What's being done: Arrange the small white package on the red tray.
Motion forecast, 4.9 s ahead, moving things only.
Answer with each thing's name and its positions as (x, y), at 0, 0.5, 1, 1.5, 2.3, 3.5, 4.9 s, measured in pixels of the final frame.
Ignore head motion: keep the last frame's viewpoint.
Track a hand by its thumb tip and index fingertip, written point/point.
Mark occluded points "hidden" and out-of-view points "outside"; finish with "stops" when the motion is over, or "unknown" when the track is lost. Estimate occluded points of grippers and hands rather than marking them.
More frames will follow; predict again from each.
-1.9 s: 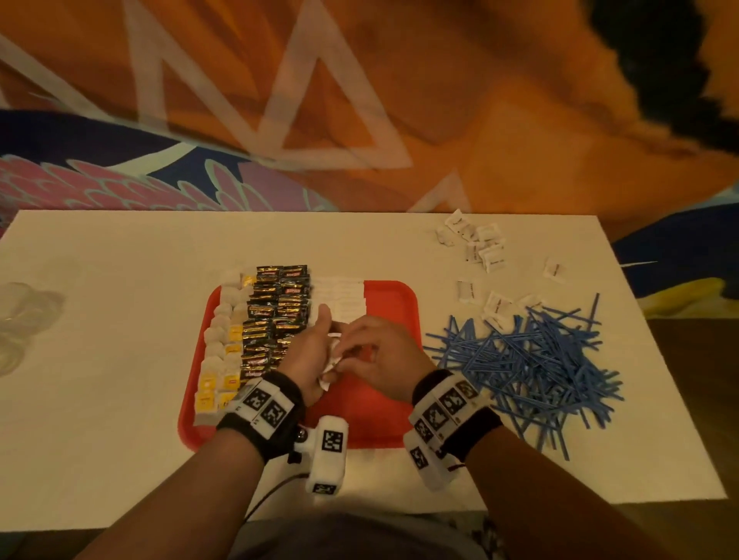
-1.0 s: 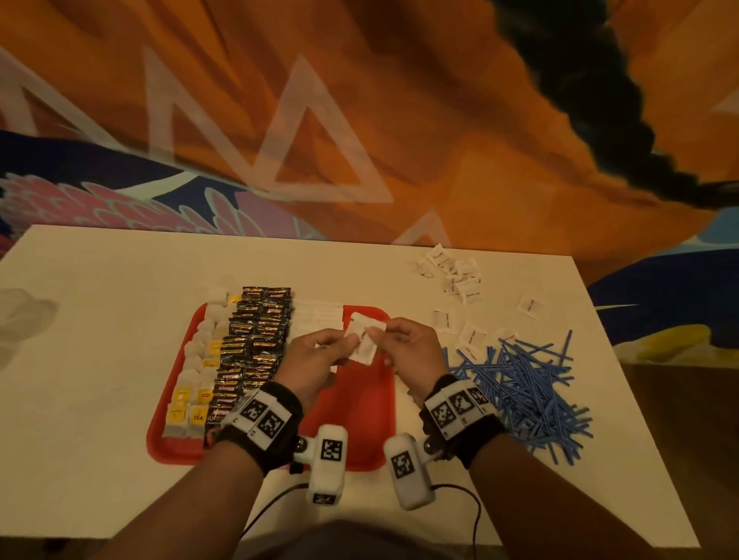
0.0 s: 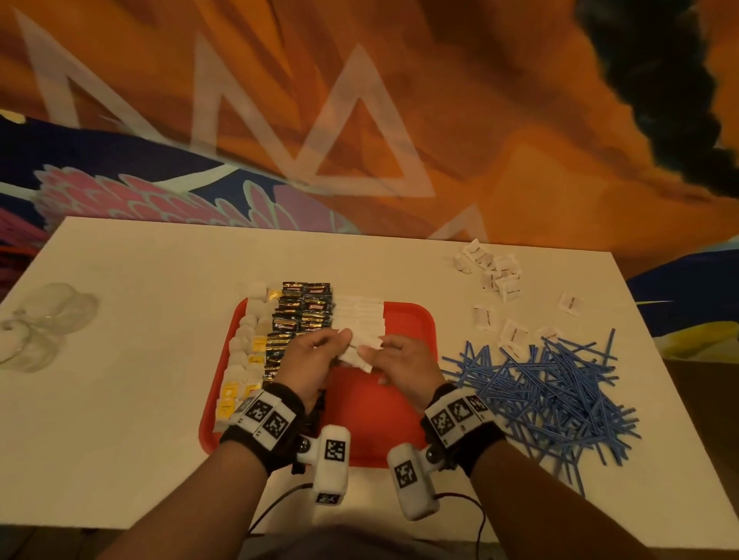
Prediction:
small white packet: (358, 356) (347, 369) (343, 358) (337, 359) hidden hidden (338, 360)
small white packet: hidden hidden hidden hidden (361, 356) (375, 351) (366, 362)
left hand: (348, 332)/(352, 343) (283, 352)/(290, 353) (256, 359)/(263, 360) (254, 362)/(264, 363) (367, 336)/(378, 346) (364, 329)/(370, 336) (274, 356)/(280, 360)
right hand: (360, 347)/(365, 350) (356, 375)/(368, 385) (347, 361)/(361, 361) (346, 358)/(341, 349) (366, 350)/(370, 353) (373, 334)/(374, 337) (371, 359)/(383, 360)

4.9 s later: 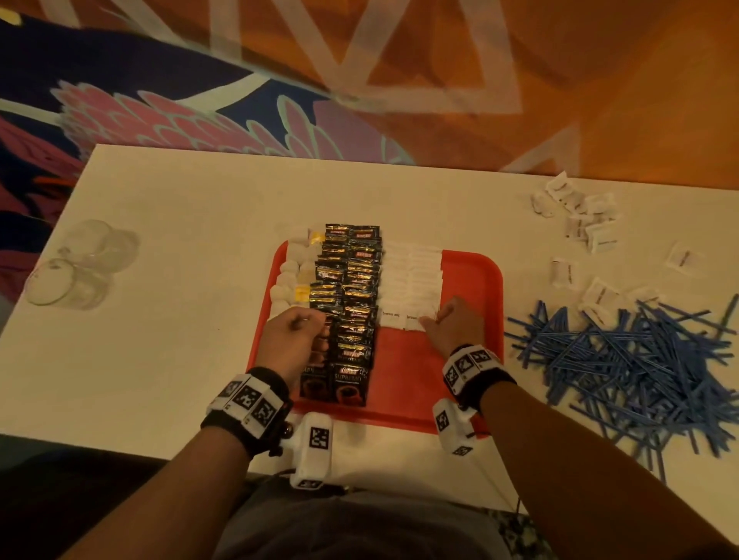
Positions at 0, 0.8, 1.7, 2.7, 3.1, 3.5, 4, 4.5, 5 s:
small white packet: (419, 320) (407, 321) (403, 319) hidden hidden hidden hidden hidden hidden
bunch of small white packets: (599, 296) (599, 296) (599, 296) (599, 296) (622, 299) (605, 293) (592, 280) (562, 274) (548, 269)
left hand: (319, 313)/(326, 317) (323, 321)/(329, 321) (310, 332)/(315, 334) (517, 311)/(515, 313) (615, 315)/(643, 283) (595, 306)/(616, 287) (569, 293)/(604, 280) (572, 284)/(568, 275) (562, 277)/(565, 274)
right hand: (425, 317)/(439, 318) (405, 319)/(393, 308) (395, 315)/(388, 304) (571, 363)/(565, 358) (646, 407)/(635, 408) (640, 393)/(634, 386) (625, 384)/(621, 377) (642, 390)/(637, 386) (635, 347)/(636, 344)

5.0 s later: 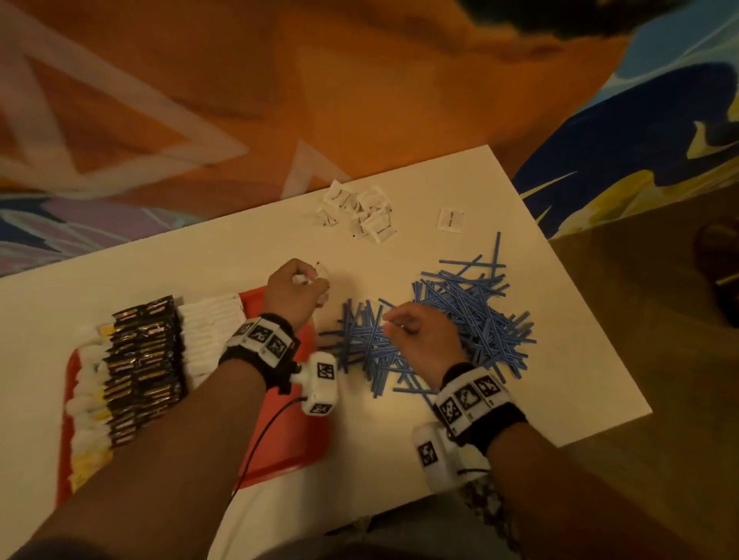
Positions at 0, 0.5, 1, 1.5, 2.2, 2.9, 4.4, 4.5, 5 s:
bunch of small white packets: (314, 281) (303, 322) (213, 366) (123, 379) (74, 391) (115, 387) (94, 477) stops
small white packet: hidden hidden (243, 322) (195, 336) (155, 350) (185, 376) (229, 375) (229, 375) (225, 381)
left hand: (320, 285)/(313, 283) (292, 339)/(298, 319) (194, 355)/(213, 348) (107, 373)/(123, 366) (76, 384)/(79, 385) (119, 375)/(129, 376) (88, 451)/(100, 453) (87, 453)/(99, 455) (79, 448)/(94, 456)
right hand: (385, 324)/(382, 322) (297, 317)/(302, 299) (200, 353)/(220, 341) (138, 373)/(150, 350) (121, 344)/(119, 353) (135, 370)/(137, 378) (211, 382)/(225, 387) (210, 383)/(223, 384) (199, 398)/(194, 380)

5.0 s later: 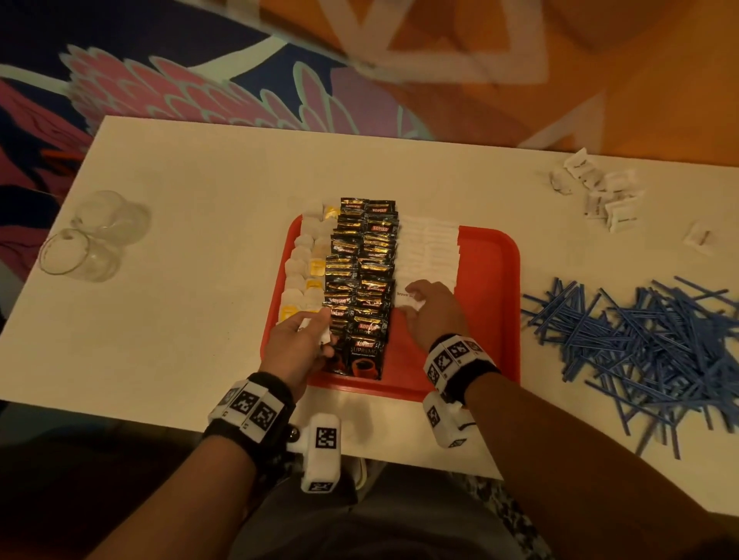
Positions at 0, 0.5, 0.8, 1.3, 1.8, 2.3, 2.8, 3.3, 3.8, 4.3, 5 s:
bunch of small white packets: (316, 330) (399, 317) (433, 309) (424, 289) (417, 289) (405, 303) (365, 309) (335, 323) (324, 329) (377, 333) (459, 290)
small white packet: hidden hidden hidden (462, 299) (455, 297) (440, 311) (446, 319) (428, 302) (425, 303) (429, 302) hidden
left hand: (327, 306)/(331, 318) (381, 260)/(416, 308) (433, 278)/(436, 299) (452, 289)/(444, 276) (459, 275)/(443, 271) (434, 299)/(439, 272) (386, 299)/(391, 288) (356, 315)/(362, 307) (343, 322)/(349, 315) (367, 288)/(388, 306) (461, 286)/(462, 297)
right hand: (407, 307)/(405, 289) (399, 300)/(408, 302) (452, 288)/(463, 288) (474, 290)/(488, 279) (463, 297)/(460, 285) (446, 304)/(450, 291) (457, 319)/(461, 315) (439, 299)/(451, 298) (429, 301)/(421, 294) (428, 293)/(429, 294) (483, 296)/(490, 297)

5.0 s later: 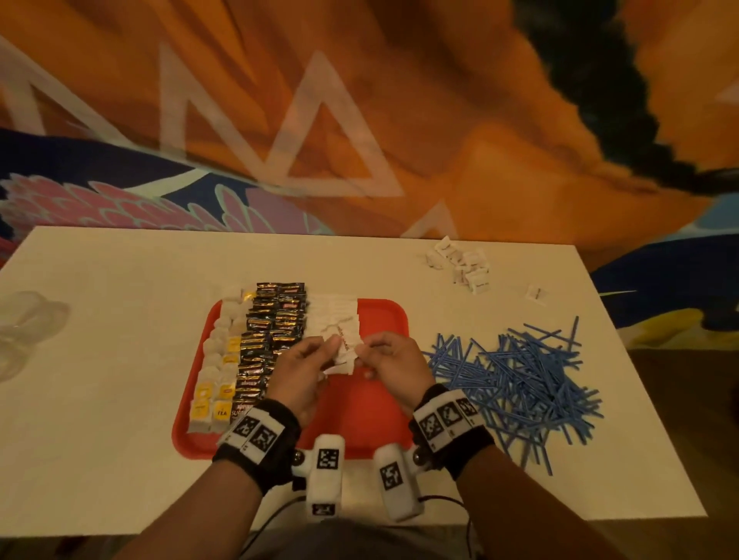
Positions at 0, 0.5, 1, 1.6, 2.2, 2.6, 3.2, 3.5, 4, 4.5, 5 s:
bunch of small white packets: (336, 343) hidden hidden hidden hidden hidden hidden (254, 381) (345, 335) (364, 317) (350, 328)
small white packet: (349, 351) (356, 342) (348, 350) (324, 349) (324, 375) (318, 368) (312, 368) hidden hidden hidden hidden
left hand: (337, 340)/(339, 348) (345, 334)/(350, 344) (334, 343)/(327, 326) (312, 336)/(318, 322) (250, 357)/(256, 345) (228, 374)/(234, 363) (209, 356)/(228, 369) (227, 327)/(269, 341) (349, 325)/(356, 337) (362, 312)/(356, 310) (341, 324)/(336, 318)
right hand: (355, 346)/(360, 346) (360, 338)/(363, 335) (357, 335)/(349, 337) (332, 342)/(345, 317) (332, 373)/(338, 370) (322, 368)/(335, 372) (312, 365)/(311, 352) (289, 360)/(291, 353) (355, 328)/(355, 332) (371, 325)/(379, 307) (361, 332)/(355, 324)

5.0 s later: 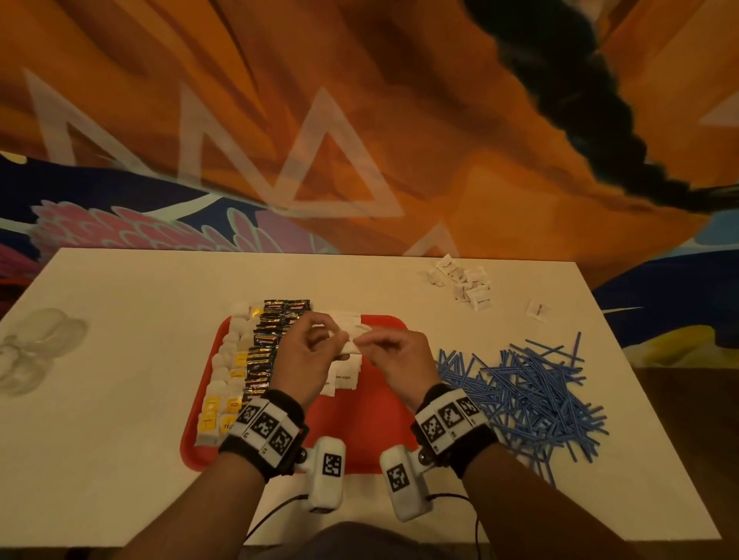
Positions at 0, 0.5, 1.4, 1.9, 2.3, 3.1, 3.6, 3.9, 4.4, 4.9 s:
bunch of small white packets: (351, 341) (334, 351) (342, 386) (340, 385) (334, 384) hidden hidden hidden hidden hidden
handful of small white packets: (446, 271) (446, 271) (446, 271) (446, 271) (446, 271) (446, 271) (453, 267) (453, 267) (441, 298) (405, 333)
left hand: (342, 337)/(337, 331) (327, 355)/(330, 332) (243, 406)/(249, 386) (224, 413)/(228, 397) (215, 414)/(217, 397) (395, 358)/(399, 344) (463, 293)/(451, 270) (466, 294)/(459, 277) (449, 306)/(443, 301) (416, 328)/(417, 326)
right hand: (361, 345)/(356, 337) (335, 353)/(346, 334) (344, 383)/(356, 380) (344, 379)/(352, 374) (332, 386)/(328, 375) (437, 403)/(440, 393) (504, 384)/(502, 377) (508, 382)/(506, 377) (488, 368)/(490, 368) (408, 336)/(422, 332)

